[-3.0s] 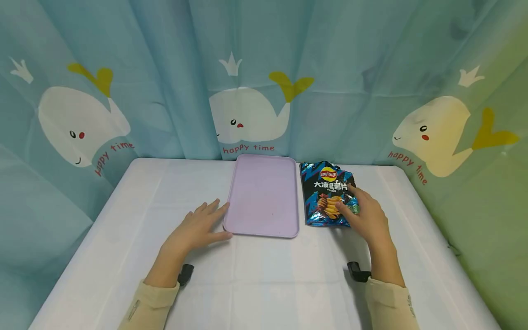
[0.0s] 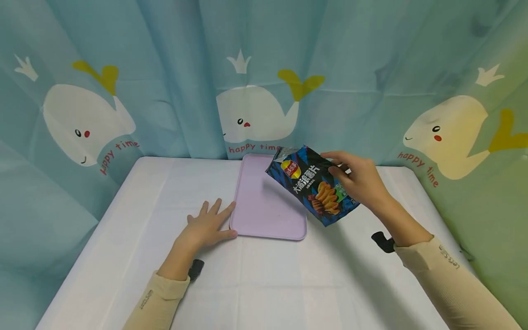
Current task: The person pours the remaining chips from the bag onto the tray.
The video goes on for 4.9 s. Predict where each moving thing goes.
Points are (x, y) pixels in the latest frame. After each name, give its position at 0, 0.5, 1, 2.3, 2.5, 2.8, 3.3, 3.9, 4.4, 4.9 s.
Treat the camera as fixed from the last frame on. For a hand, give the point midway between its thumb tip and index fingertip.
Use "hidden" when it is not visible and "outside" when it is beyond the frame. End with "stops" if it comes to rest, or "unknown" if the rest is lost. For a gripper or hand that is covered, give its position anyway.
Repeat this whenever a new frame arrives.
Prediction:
right hand: (326, 162) (312, 158) (301, 161) (297, 155) (298, 154) (299, 155) (299, 154) (300, 154) (305, 152) (308, 150)

